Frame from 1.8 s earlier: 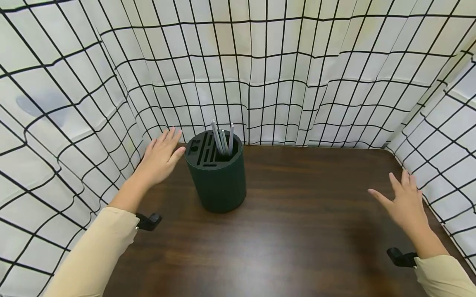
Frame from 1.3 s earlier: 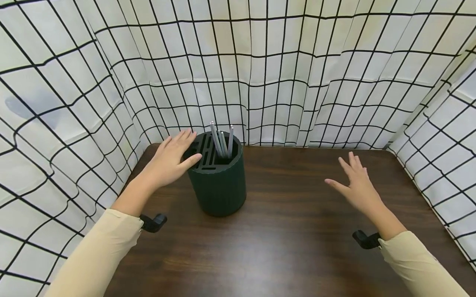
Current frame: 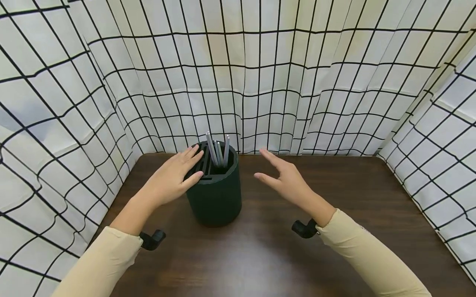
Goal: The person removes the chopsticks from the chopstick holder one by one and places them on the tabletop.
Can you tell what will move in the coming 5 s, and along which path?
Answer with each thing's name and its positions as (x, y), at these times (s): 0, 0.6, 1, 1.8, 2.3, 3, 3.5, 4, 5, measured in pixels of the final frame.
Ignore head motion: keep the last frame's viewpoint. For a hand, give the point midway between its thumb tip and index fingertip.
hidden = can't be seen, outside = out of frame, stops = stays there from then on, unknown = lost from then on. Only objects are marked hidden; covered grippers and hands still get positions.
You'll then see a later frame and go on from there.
light blue chopstick: (226, 152) (226, 152) (226, 152) (234, 139) (267, 119) (264, 183) (258, 202) (258, 208) (257, 208)
right hand: (248, 162) (228, 153) (219, 150) (227, 126) (265, 102) (258, 154) (250, 174) (250, 181) (246, 157)

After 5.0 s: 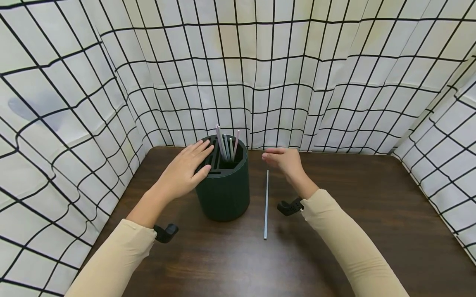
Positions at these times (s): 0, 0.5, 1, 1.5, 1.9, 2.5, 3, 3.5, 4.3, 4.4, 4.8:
pink chopstick: (236, 146) (236, 146) (236, 147) (239, 141) (249, 131) (295, 116) (288, 169) (286, 194) (281, 202) stops
right hand: (255, 152) (237, 144) (226, 141) (230, 130) (249, 113) (299, 90) (281, 133) (278, 161) (271, 174) stops

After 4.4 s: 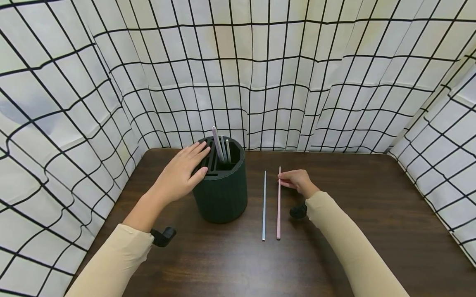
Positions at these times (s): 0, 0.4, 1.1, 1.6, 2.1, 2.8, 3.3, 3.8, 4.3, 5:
pale green chopstick: (228, 151) (228, 151) (228, 151) (228, 151) (228, 151) (239, 139) (288, 130) (301, 163) (302, 179) (300, 195)
right hand: (268, 175) (269, 177) (252, 154) (232, 146) (218, 150) (234, 128) (292, 113) (301, 136) (296, 149) (290, 167)

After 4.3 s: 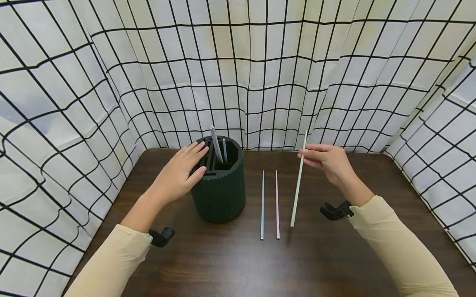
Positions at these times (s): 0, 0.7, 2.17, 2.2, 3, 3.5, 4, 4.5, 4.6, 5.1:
pale green chopstick: (299, 178) (298, 195) (293, 202) stops
light blue chopstick: (225, 151) (225, 151) (225, 151) (225, 151) (225, 151) (224, 151) (229, 144) (248, 131) (261, 124) (301, 124)
right hand: (293, 149) (288, 167) (278, 172) (276, 171) (236, 148) (214, 148) (217, 140) (246, 120) (259, 112) (302, 103)

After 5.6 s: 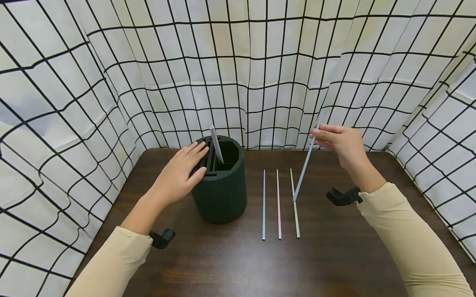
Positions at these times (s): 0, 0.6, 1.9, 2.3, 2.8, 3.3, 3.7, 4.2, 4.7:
light blue chopstick: (309, 154) (309, 186) (309, 203) stops
right hand: (304, 129) (297, 158) (294, 178) (295, 177) (277, 151) (249, 141) (231, 140) (215, 145) (208, 144)

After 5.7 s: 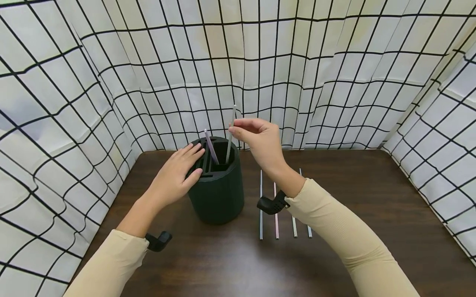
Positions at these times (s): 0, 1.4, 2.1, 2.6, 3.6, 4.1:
pale green chopstick: (231, 137) (322, 153) (324, 186) (321, 200) (322, 204) (322, 204)
right hand: (222, 127) (313, 128) (312, 158) (305, 174) (309, 164) (278, 144)

